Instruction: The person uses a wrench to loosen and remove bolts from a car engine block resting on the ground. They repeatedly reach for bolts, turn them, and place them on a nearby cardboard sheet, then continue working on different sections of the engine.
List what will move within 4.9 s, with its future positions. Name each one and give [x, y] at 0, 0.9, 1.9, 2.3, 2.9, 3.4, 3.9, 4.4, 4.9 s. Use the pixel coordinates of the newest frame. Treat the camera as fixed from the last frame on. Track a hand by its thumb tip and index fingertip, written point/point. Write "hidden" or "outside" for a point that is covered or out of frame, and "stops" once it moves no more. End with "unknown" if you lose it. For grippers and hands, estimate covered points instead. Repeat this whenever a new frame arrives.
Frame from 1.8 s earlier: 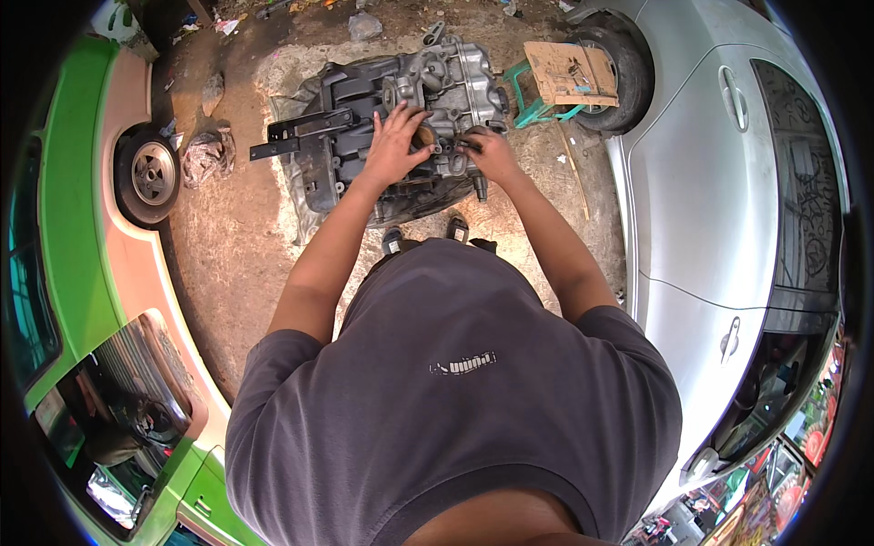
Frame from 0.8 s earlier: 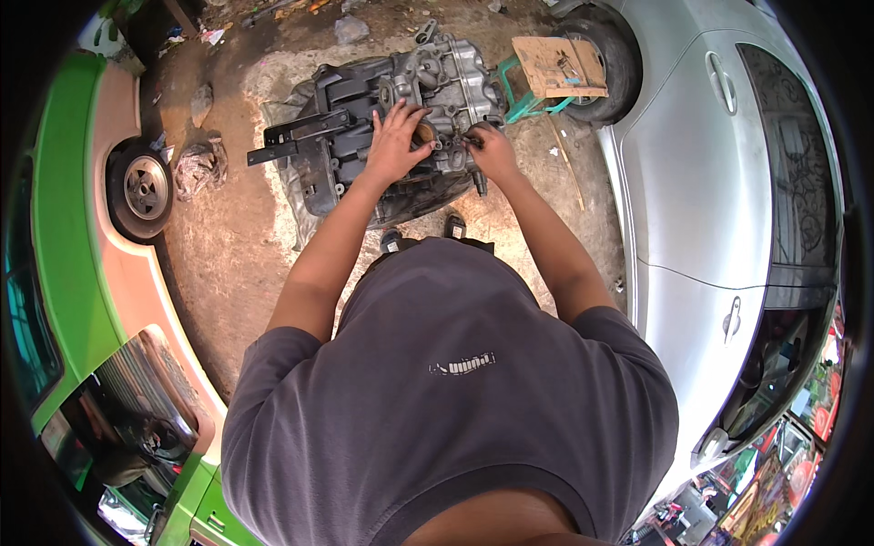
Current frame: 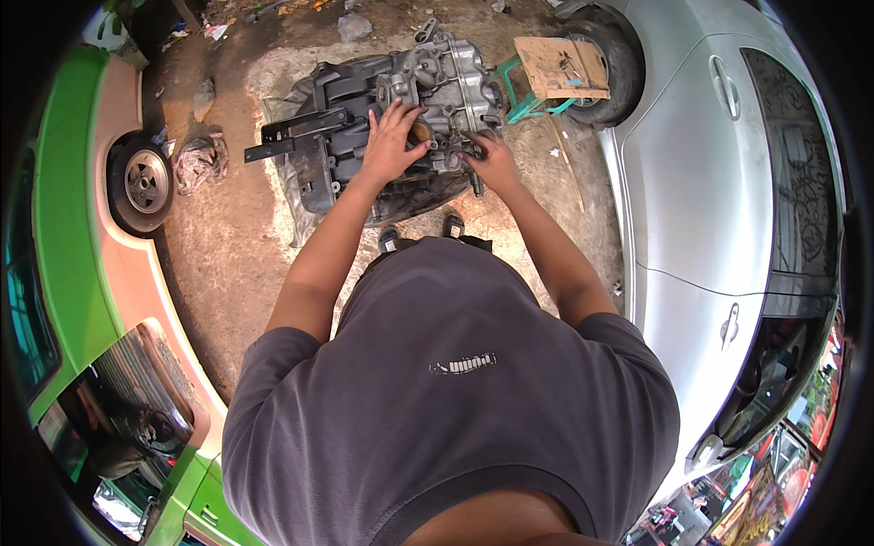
small metal wrench: [466, 147] [476, 120] [480, 140] [485, 140] [478, 132] [488, 142] [485, 133] [474, 159] [485, 133]
right hand: [457, 155]/[466, 134] [471, 128]/[478, 110] [472, 146]/[473, 136] [481, 146]/[481, 140] [473, 140]/[475, 129] [482, 147]/[484, 134] [479, 141]/[483, 138] [465, 159]/[472, 160] [482, 140]/[479, 136]

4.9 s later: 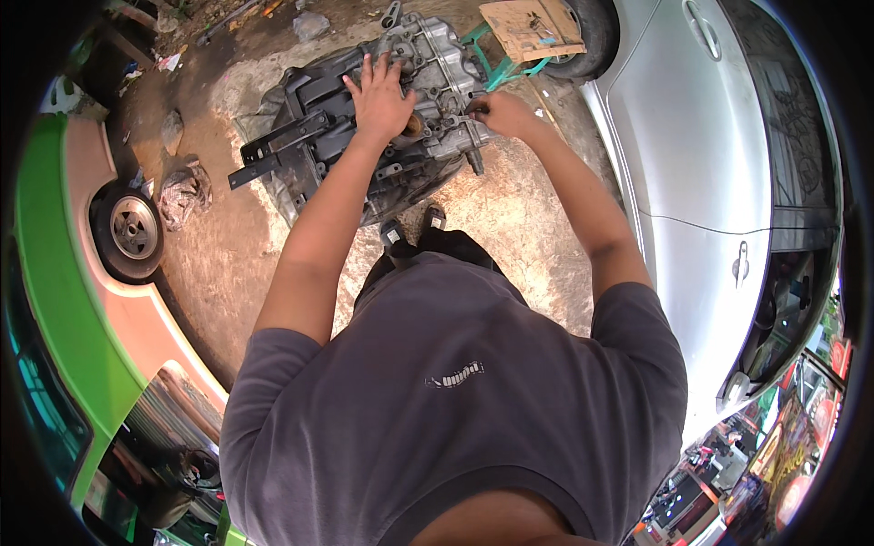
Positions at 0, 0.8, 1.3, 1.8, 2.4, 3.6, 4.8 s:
small metal wrench: [474, 109] [450, 144] [481, 124] [461, 100] [464, 101] [466, 106] [472, 109]
left hand: [410, 90]/[397, 61] [402, 96]/[389, 69] [408, 125]/[394, 85] [399, 125]/[394, 90] [397, 125]/[393, 89] [401, 128]/[396, 95] [402, 128]/[399, 96]
right hand: [472, 117]/[468, 114] [449, 157]/[455, 144] [480, 128]/[481, 123] [465, 111]/[468, 107] [464, 114]/[475, 109] [466, 117]/[472, 107] [471, 119]/[475, 112]

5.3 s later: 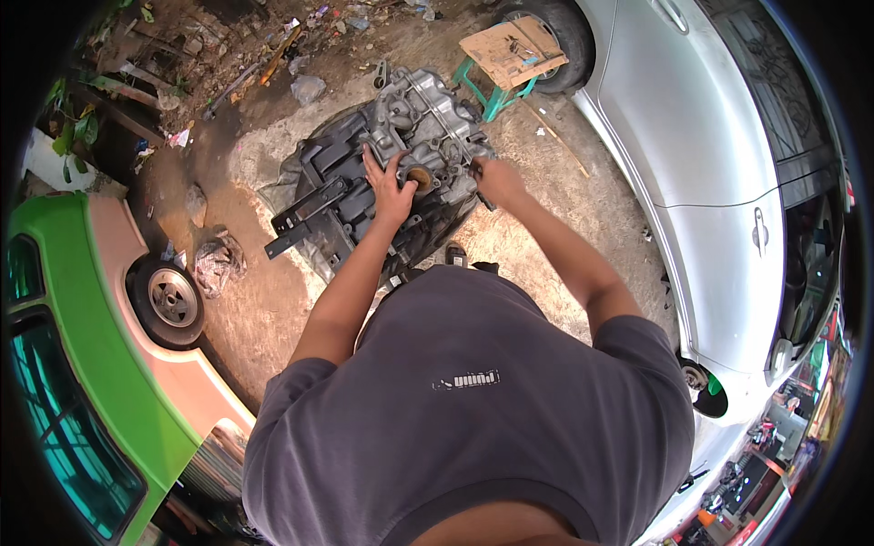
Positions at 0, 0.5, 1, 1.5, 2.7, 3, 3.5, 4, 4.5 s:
small metal wrench: [472, 167] [477, 162] [458, 148] [472, 188] [465, 161] [471, 188] [466, 149] [453, 149] [475, 181]
right hand: [471, 172]/[474, 165] [475, 167]/[476, 161] [468, 154]/[467, 152] [471, 191]/[469, 182] [468, 168]/[469, 160] [472, 192]/[473, 183] [469, 156]/[470, 150] [465, 150]/[463, 148] [473, 186]/[472, 176]

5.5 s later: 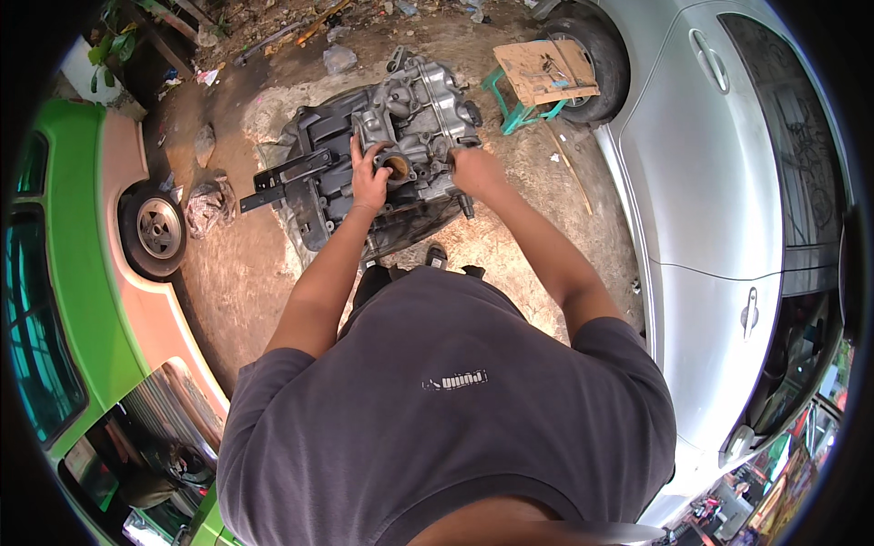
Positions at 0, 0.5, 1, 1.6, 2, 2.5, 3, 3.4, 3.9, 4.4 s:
small metal wrench: [452, 160] [464, 170] [443, 148] [454, 157] [471, 179] [454, 151] [460, 179] [457, 165] [432, 147] [453, 175]
right hand: [460, 171]/[454, 163] [465, 175]/[466, 169] [452, 158]/[450, 151] [457, 167]/[457, 159] [468, 185]/[470, 179] [459, 158]/[459, 155] [459, 188]/[455, 180] [458, 171]/[460, 167] [447, 151]/[447, 149] [460, 181]/[455, 174]

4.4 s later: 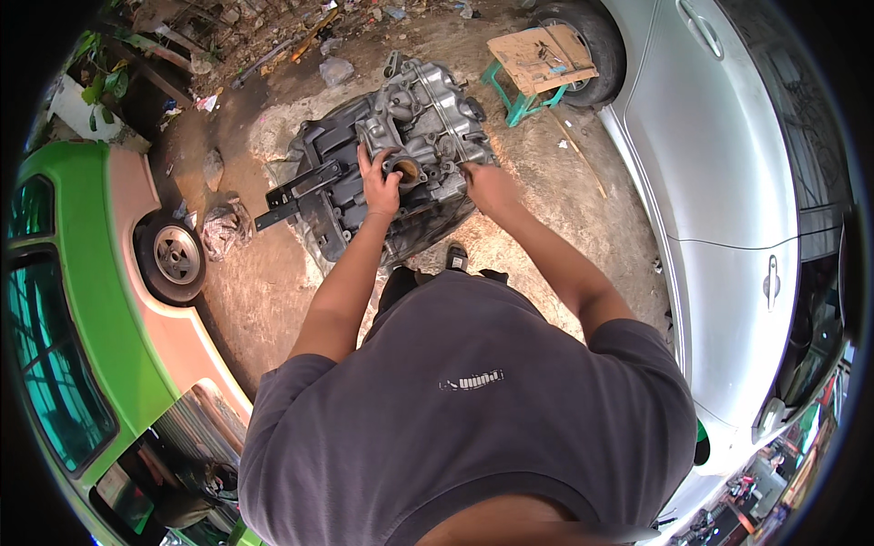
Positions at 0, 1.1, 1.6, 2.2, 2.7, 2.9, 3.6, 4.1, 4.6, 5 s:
small metal wrench: [463, 172] [460, 145] [469, 178] [493, 176] [485, 159] [479, 151] [464, 197] [468, 154] [459, 142] [477, 161]
left hand: [398, 173]/[395, 151] [404, 169]/[398, 148] [409, 170]/[400, 150] [422, 172]/[414, 152] unknown
right hand: [471, 178]/[465, 171] [470, 153]/[471, 147] [467, 180]/[471, 173] [486, 180]/[496, 172] [484, 167]/[486, 158] [482, 160]/[482, 152] [466, 200]/[464, 189] [468, 161]/[464, 154] [464, 150]/[456, 146] [471, 167]/[469, 160]

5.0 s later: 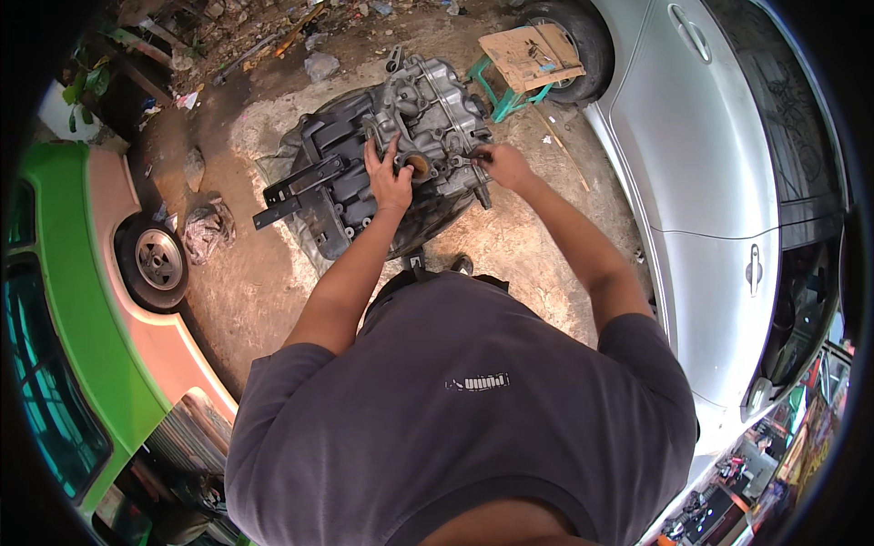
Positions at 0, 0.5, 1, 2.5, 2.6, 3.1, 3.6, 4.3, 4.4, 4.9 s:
small metal wrench: [479, 157] [487, 173] [477, 146] [486, 158] [484, 150] [467, 141] [469, 139] [469, 140] [474, 144] [480, 178]
left hand: [408, 165]/[399, 134] [415, 166]/[407, 138] [416, 166]/[411, 140] [414, 167]/[407, 146] stops
right hand: [474, 163]/[470, 156] [479, 174]/[482, 166] [478, 157]/[476, 149] [475, 163]/[484, 158] [475, 157]/[484, 150] [468, 157]/[471, 145] [473, 151]/[472, 141] [474, 148]/[477, 140] [475, 156]/[479, 146] [468, 179]/[477, 177]

